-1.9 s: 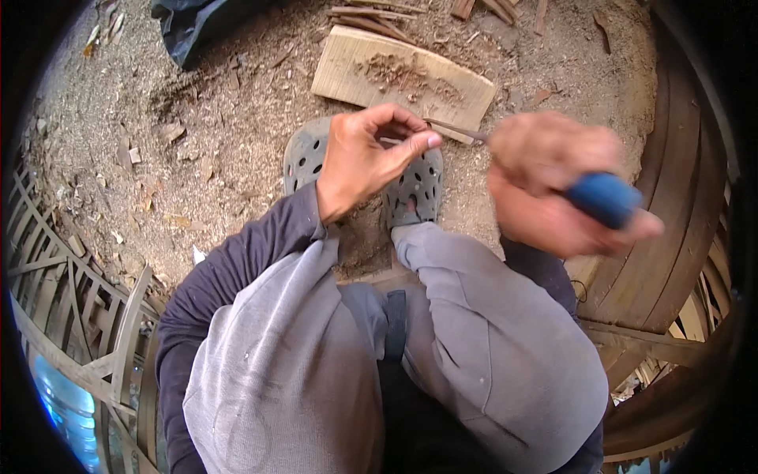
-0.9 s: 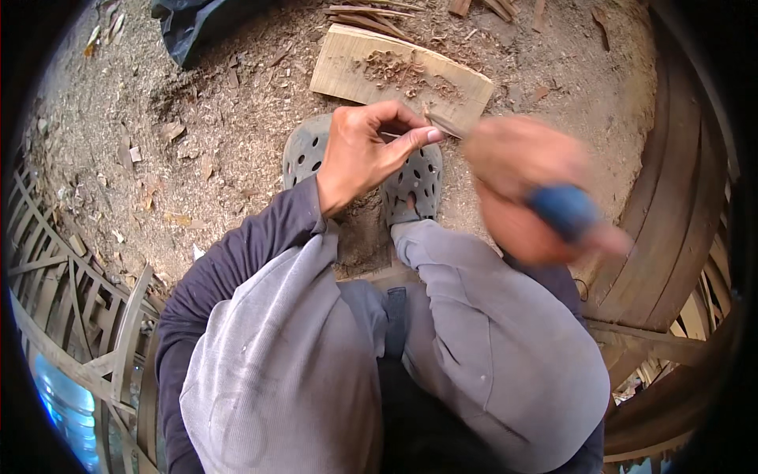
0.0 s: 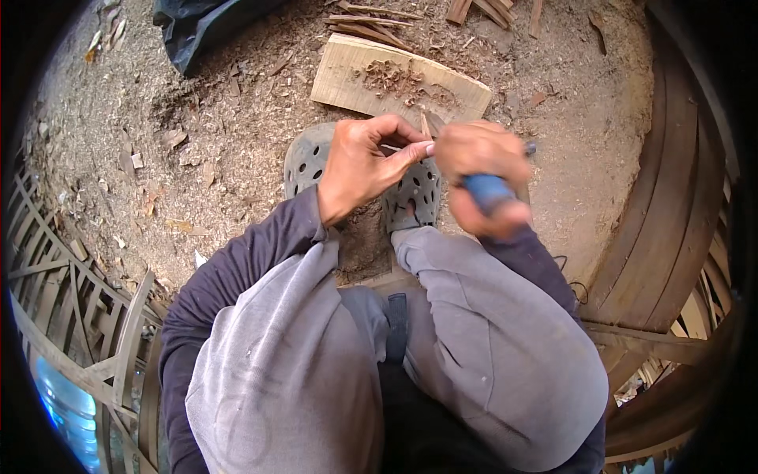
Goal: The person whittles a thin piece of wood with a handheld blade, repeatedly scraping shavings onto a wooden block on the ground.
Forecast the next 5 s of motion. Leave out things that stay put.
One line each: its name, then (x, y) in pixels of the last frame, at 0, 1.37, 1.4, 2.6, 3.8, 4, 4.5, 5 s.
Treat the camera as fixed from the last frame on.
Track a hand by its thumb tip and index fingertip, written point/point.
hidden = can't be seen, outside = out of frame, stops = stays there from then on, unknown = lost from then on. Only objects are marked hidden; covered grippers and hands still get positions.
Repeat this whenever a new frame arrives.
blue-handled chisel: (465, 164) (538, 149) (539, 150) (493, 165) (467, 151) (532, 150) (566, 173) (527, 140)
thin whittled wooden stick: (425, 129) (423, 122) (423, 122) (431, 132) (431, 128) (422, 124) (402, 103) (419, 111)
left hand: (431, 143)/(421, 139) (426, 150)/(421, 138) (424, 151)/(420, 138) (434, 152)/(429, 148) (432, 149)/(427, 146) (413, 150)/(413, 142) (344, 118)/(351, 108) (353, 109)/(367, 113)
right hand: (568, 282)/(488, 190) (634, 258)/(553, 171) (632, 255)/(553, 170) (613, 264)/(513, 193) (556, 215)/(466, 159) (620, 234)/(541, 161) (638, 230)/(575, 168) (489, 97)/(482, 99)

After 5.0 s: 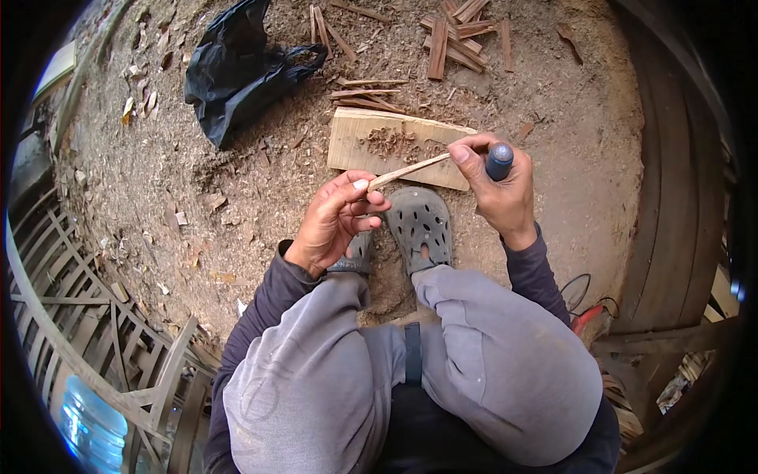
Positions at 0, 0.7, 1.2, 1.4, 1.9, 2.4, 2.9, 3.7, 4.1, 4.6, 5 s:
blue-handled chisel: (495, 175) (498, 173) (511, 174) (510, 171) (510, 177) (511, 177) (506, 166) (415, 141) (518, 182) (507, 196) (490, 197)
thin whittled wooden stick: (409, 169) (383, 137) (365, 87) stops
thin reddish-brown wooden stick: (340, 41) (340, 41) (340, 41) (340, 41) (340, 41) (344, 43) (284, 60) (289, 134) (292, 147) (302, 152) (322, 149)
left hand: (357, 176)/(368, 177) (348, 154)/(353, 153) (330, 84)/(318, 74) (314, 71)/(305, 60) (335, 33)/(327, 24) (341, 44)/(351, 39) (288, 59)/(264, 37) (270, 135)/(270, 122) (268, 144)/(258, 127) (272, 148)/(261, 128) (285, 147)/(276, 127)
right hand: (455, 148)/(453, 150) (469, 137)/(468, 128) (486, 135)/(481, 132) (488, 133)/(484, 130) (488, 139)/(485, 136) (487, 141)/(484, 139) (553, 138)/(524, 138) (434, 134)/(437, 142) (524, 183)/(525, 187) (507, 201)/(512, 206) (501, 200)/(505, 199)

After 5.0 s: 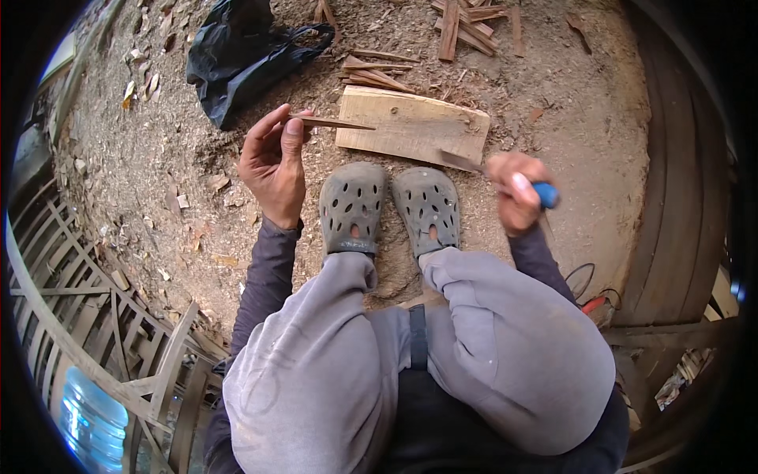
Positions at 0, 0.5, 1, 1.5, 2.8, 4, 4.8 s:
blue-handled chisel: (500, 177) (442, 122) (507, 128) (525, 160) (496, 160) (490, 168) (475, 146)
thin reddish-brown wooden stick: (332, 123) (360, 137) (405, 141) (410, 148) (415, 155) (425, 154) (416, 151)
left hand: (291, 124)/(282, 104) (331, 146)/(324, 130) (386, 154)/(386, 143) (395, 166)/(404, 156) (417, 179)/(419, 170) (429, 167)/(423, 165) (424, 171)/(420, 170)
right hand: (512, 179)/(515, 178) (459, 121)/(460, 122) (532, 126)/(532, 132) (547, 157)/(546, 164) (633, 195)/(538, 179) (598, 203)/(503, 187) (583, 164)/(492, 161)

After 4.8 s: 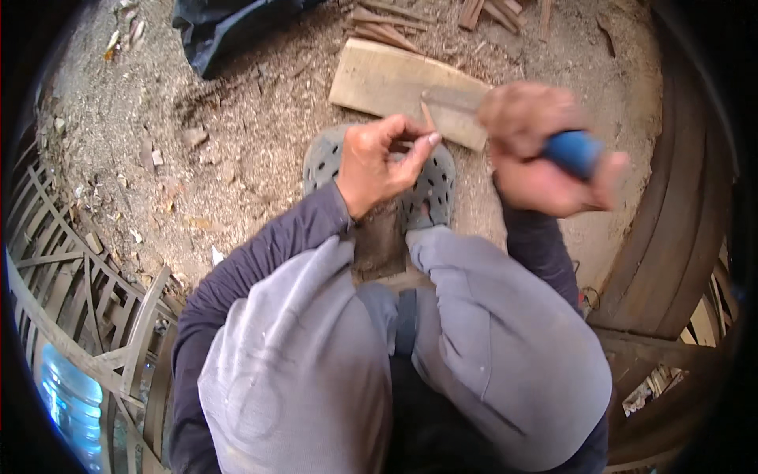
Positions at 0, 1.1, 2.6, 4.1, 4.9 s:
blue-handled chisel: (515, 124) (483, 124) (530, 134) (486, 134) (474, 129)
right hand: (633, 178)/(530, 147) (591, 157)/(492, 137) (636, 177)/(537, 153) (580, 168)/(483, 143) (534, 159)/(466, 140)

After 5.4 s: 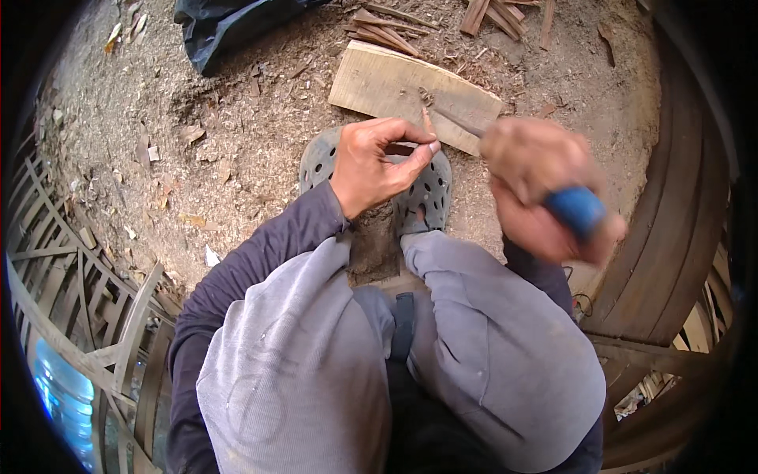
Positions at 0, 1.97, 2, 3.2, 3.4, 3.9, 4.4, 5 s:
blue-handled chisel: (519, 166) (570, 192) (549, 186) (474, 135) (469, 136) (491, 148) (523, 153) (469, 143)
right hand: (626, 247)/(525, 196) (664, 291)/(578, 232) (643, 287)/(555, 222) (554, 176)/(474, 151) (547, 169)/(471, 153) (599, 197)/(504, 169) (617, 204)/(523, 170) (546, 170)/(479, 152)

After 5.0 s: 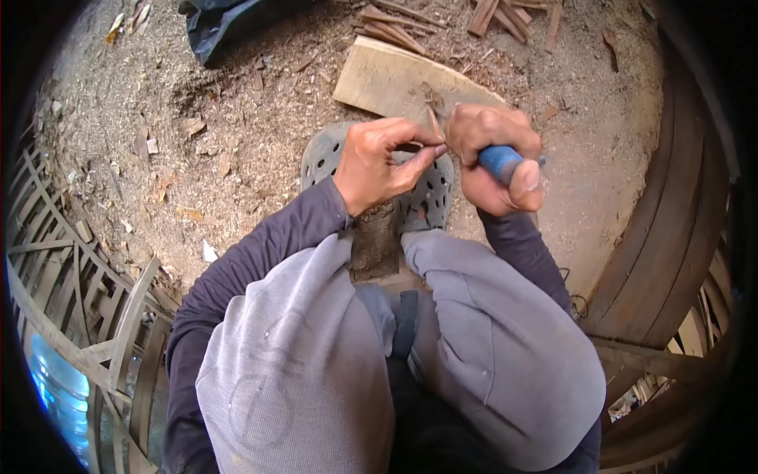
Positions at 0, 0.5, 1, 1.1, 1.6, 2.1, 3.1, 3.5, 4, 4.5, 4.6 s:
blue-handled chisel: (476, 142) (533, 159) (499, 156) (502, 154) (456, 170) (535, 156) (447, 172) (522, 165) (527, 159) (517, 184) (518, 182)
left hand: (437, 143)/(431, 135) (431, 148)/(423, 140) (433, 147)/(423, 140) (431, 147)/(421, 140) (423, 141)/(417, 135) (424, 145)/(418, 137) (420, 149)/(419, 140) (428, 151)/(415, 145) (432, 153)/(425, 142) (434, 149)/(421, 146) (432, 150)/(419, 148)
right hand: (554, 173)/(484, 151) (638, 225)/(547, 181) (580, 205)/(496, 165) (588, 212)/(503, 167) (511, 222)/(451, 172) (625, 217)/(548, 170) (483, 242)/(451, 185) (602, 256)/(524, 185) (616, 244)/(530, 180) (631, 281)/(546, 228) (625, 274)/(541, 222)

